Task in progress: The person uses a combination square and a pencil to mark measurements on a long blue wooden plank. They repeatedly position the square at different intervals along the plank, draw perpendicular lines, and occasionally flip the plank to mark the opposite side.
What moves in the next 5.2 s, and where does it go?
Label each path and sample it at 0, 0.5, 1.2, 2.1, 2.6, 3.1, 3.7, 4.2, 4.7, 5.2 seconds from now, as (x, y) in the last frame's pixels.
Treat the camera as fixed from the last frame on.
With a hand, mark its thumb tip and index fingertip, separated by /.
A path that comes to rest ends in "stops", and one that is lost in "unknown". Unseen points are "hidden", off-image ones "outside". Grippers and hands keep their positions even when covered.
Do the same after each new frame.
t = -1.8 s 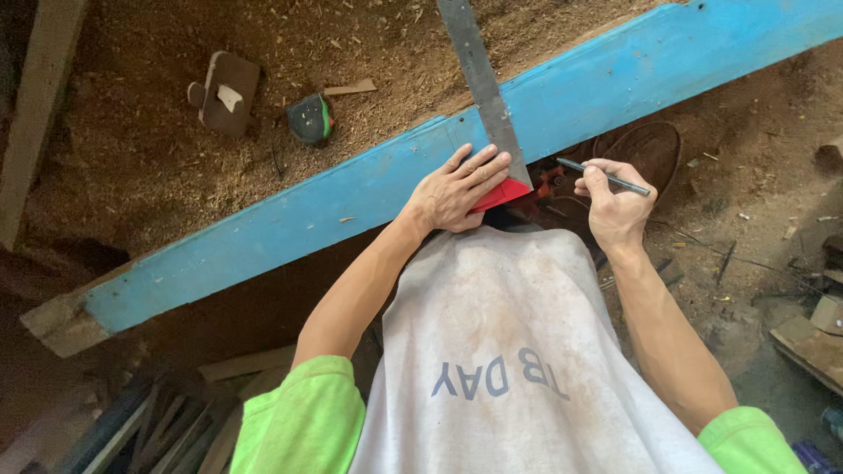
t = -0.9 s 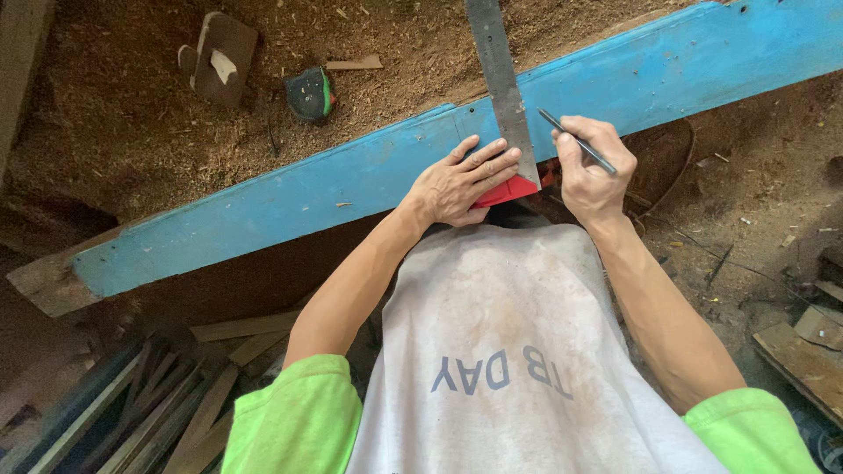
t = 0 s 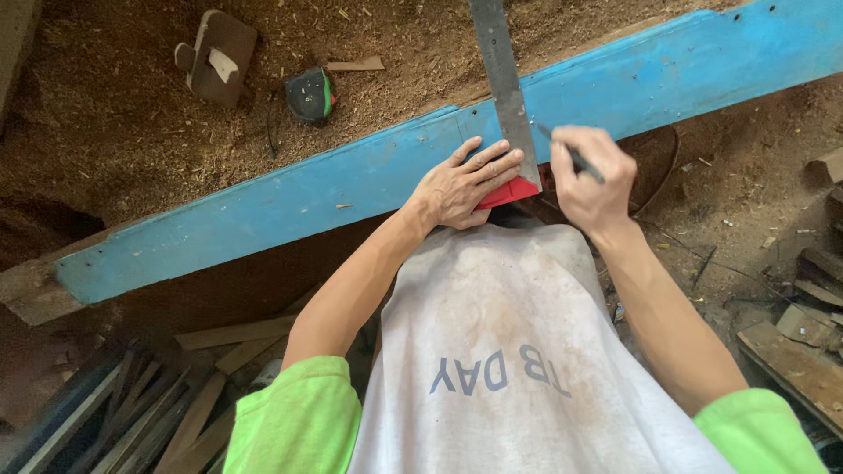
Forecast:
steel square with red handle: (507, 95) (511, 96) (508, 91) (318, 109) (310, 147) (468, 21) (557, 84) (552, 279) (535, 233) (577, 245)
dark pencil: (570, 153) (579, 190) (580, 179) (570, 213) (543, 199) (513, 84) (562, 152) (529, 347) (552, 310) (572, 278)
red electric planer: (503, 193) (503, 193) (503, 193) (503, 193) (503, 193) (503, 193) (503, 193) (503, 193) (535, 192) (485, 301)
left hand: (487, 218)/(518, 165) (489, 213)/(520, 164) (487, 214)/(518, 162) (315, 185)/(290, 184) (361, 215)/(328, 196) (490, 164)/(461, 131) (492, 171)/(497, 153) (493, 332)/(517, 320) (530, 272)/(516, 264) (563, 285)/(558, 274)
right hand: (563, 140)/(560, 134) (567, 182)/(566, 174) (563, 168)/(563, 164) (559, 203)/(559, 202) (531, 190)/(512, 202) (494, 104)/(490, 89) (542, 174)/(532, 165) (523, 269)/(511, 264) (556, 193)/(569, 213) (500, 314)/(486, 316)

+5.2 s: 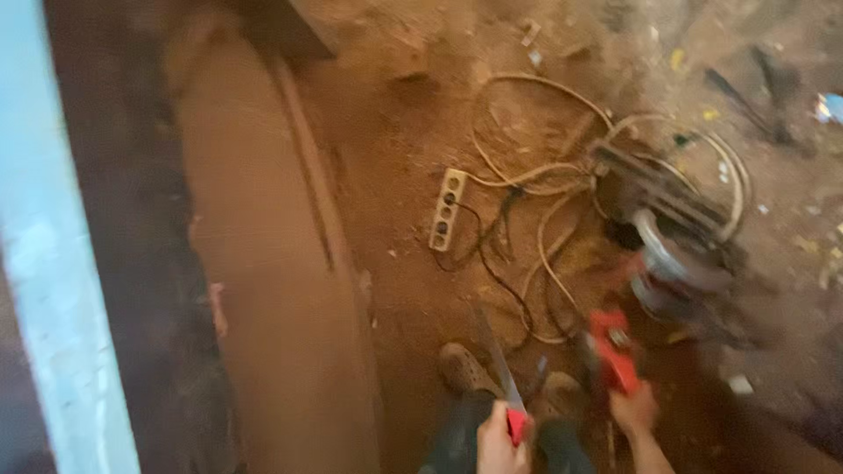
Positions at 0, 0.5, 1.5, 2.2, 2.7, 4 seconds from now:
steel square with red handle: (502, 371) (534, 343) (394, 372) (363, 329) (350, 302) (331, 288)
dark pencil: (537, 377) (578, 366) (449, 368) (432, 310) (418, 264) (320, 317)
red electric planer: (613, 350) (579, 337) stops
left hand: (525, 418)/(513, 420) (556, 406)/(548, 398) (479, 381)/(442, 380) (469, 368)/(413, 346) (460, 331)/(409, 310) (442, 319)/(392, 292)
right hand: (607, 380)/(619, 374) (638, 384)/(614, 378) (452, 386)/(457, 380) (438, 330)/(444, 327) (428, 290)/(439, 286) (317, 322)/(314, 319)

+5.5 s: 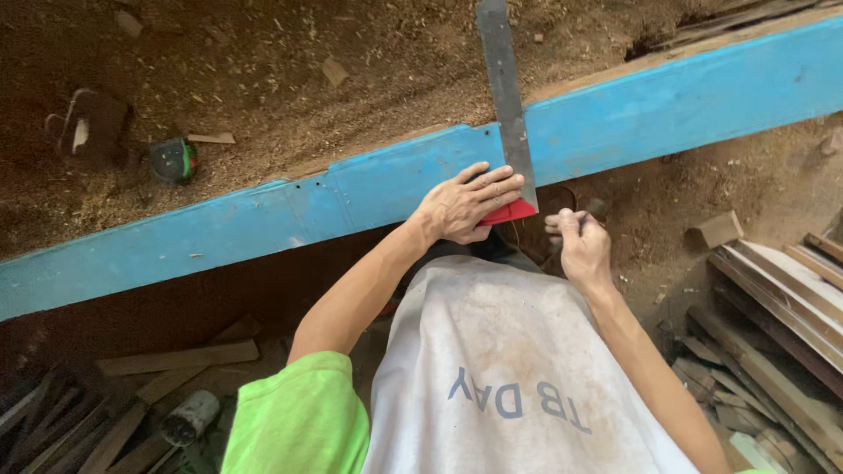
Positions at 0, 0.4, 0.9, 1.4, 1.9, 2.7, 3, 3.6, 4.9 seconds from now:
steel square with red handle: (510, 116) (474, 123) (461, 122) (461, 117) (463, 118) (468, 115) (468, 112) (348, 149) (412, 167)
dark pencil: (580, 217) (534, 202) (516, 203) (522, 204) (558, 192) (531, 203) (515, 137) (597, 195) (597, 150)
left hand: (487, 232)/(518, 188) (460, 237)/(487, 189) (448, 233)/(474, 190) (448, 234)/(474, 190) (451, 233)/(475, 190) (456, 234)/(480, 187) (454, 231)/(478, 187) (341, 219)/(331, 216) (369, 187)/(364, 203)
right hand: (560, 211)/(552, 219) (499, 207)/(519, 216) (485, 204)/(501, 214) (492, 200)/(503, 217) (555, 178)/(542, 179) (527, 196)/(523, 192) (512, 137)/(509, 131) (592, 182)/(586, 185) (584, 136)/(596, 139)

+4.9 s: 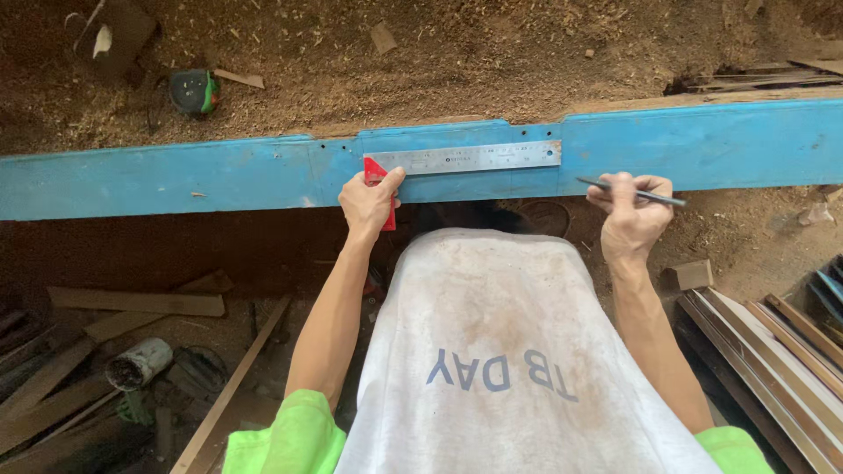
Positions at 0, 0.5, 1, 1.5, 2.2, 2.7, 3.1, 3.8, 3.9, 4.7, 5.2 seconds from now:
steel square with red handle: (448, 161) (452, 160) (454, 160) (456, 162) (454, 161) (454, 160) (457, 160) (463, 161) stops
dark pencil: (631, 191) (620, 176) (599, 179) (575, 157) (560, 134) (558, 134) (653, 138) (655, 162) (656, 164) (655, 164) (643, 141)
left hand: (401, 169)/(389, 184) (404, 168)/(389, 184) (404, 168)/(391, 183) (408, 170)/(392, 182) (410, 169)/(392, 182) (408, 169)/(391, 182) (408, 168)/(393, 182) (415, 169)/(396, 181) stops
right hand: (624, 175)/(632, 180) (602, 161)/(605, 155) (564, 165)/(578, 162) (537, 153)/(541, 148) (526, 143)/(527, 140) (524, 142)/(523, 140) (609, 127)/(612, 125) (618, 147)/(618, 148) (618, 147)/(619, 148) (618, 148)/(619, 148) (600, 141)/(600, 138)

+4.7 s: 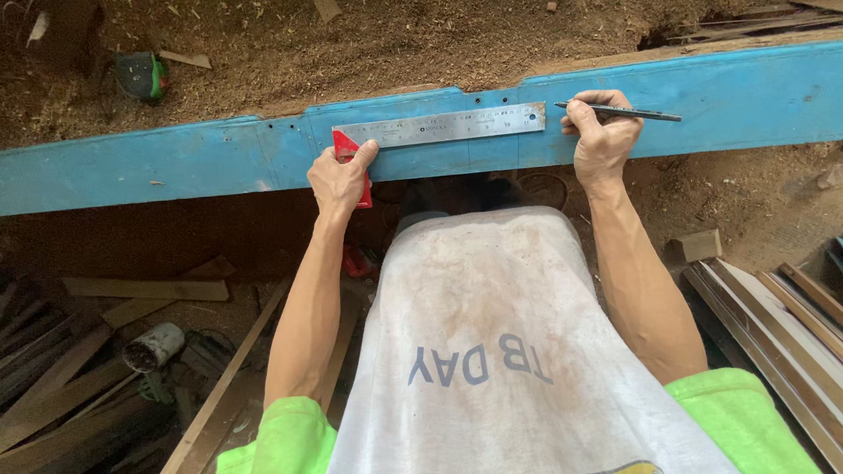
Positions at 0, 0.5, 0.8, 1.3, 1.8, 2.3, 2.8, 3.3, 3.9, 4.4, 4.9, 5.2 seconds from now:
steel square with red handle: (427, 129) (427, 129) (426, 130) (426, 129) (429, 130) (392, 88) (474, 115) (475, 110) (479, 110) stops
dark pencil: (618, 112) (602, 87) (584, 83) (579, 83) (579, 86) (530, 144) (522, 189) (522, 187) (560, 208) (526, 149) (524, 200) (528, 150)
left hand: (374, 143)/(358, 158) (374, 143)/(357, 159) (374, 142)/(357, 160) (373, 142)/(356, 160) (376, 142)/(357, 158) (452, 184)/(431, 174) (450, 230)/(479, 186) (443, 220)/(479, 183) stops
right hand: (577, 98)/(579, 99) (557, 93)/(557, 89) (542, 95)/(543, 90) (539, 96)/(540, 92) (541, 97)/(543, 94) (516, 167)/(502, 180) (483, 201)/(502, 221) (494, 196)/(496, 210) (538, 184)/(540, 182) (516, 134)/(518, 125) (516, 187)/(515, 178) (517, 140)/(520, 131)

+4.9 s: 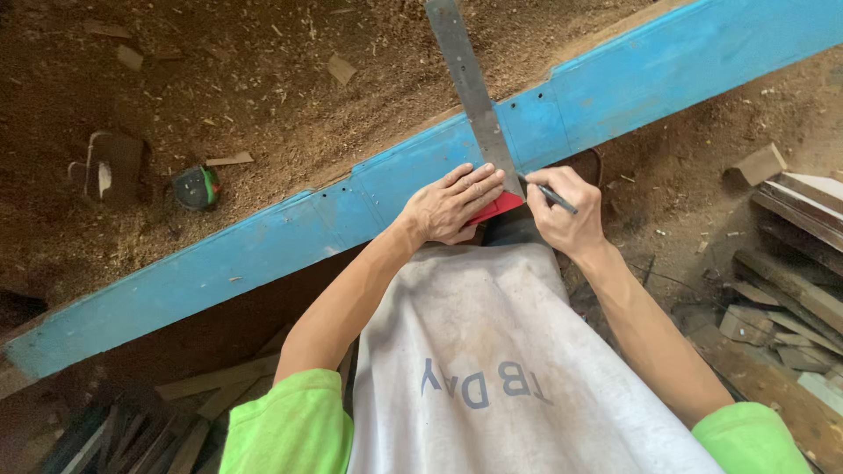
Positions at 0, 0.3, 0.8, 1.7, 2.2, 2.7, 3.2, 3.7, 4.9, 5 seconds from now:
dark pencil: (548, 194) (538, 144) (554, 163) (555, 160) (562, 154) (576, 164) (570, 163) (528, 134) (569, 192) (555, 174)
right hand: (536, 183)/(533, 175) (523, 138)/(524, 129) (535, 154)/(535, 146) (538, 152)/(538, 144) (550, 142)/(549, 141) (568, 151)/(567, 150) (559, 153)/(557, 150) (520, 129)/(523, 120) (555, 182)/(556, 176) (543, 166)/(544, 159)

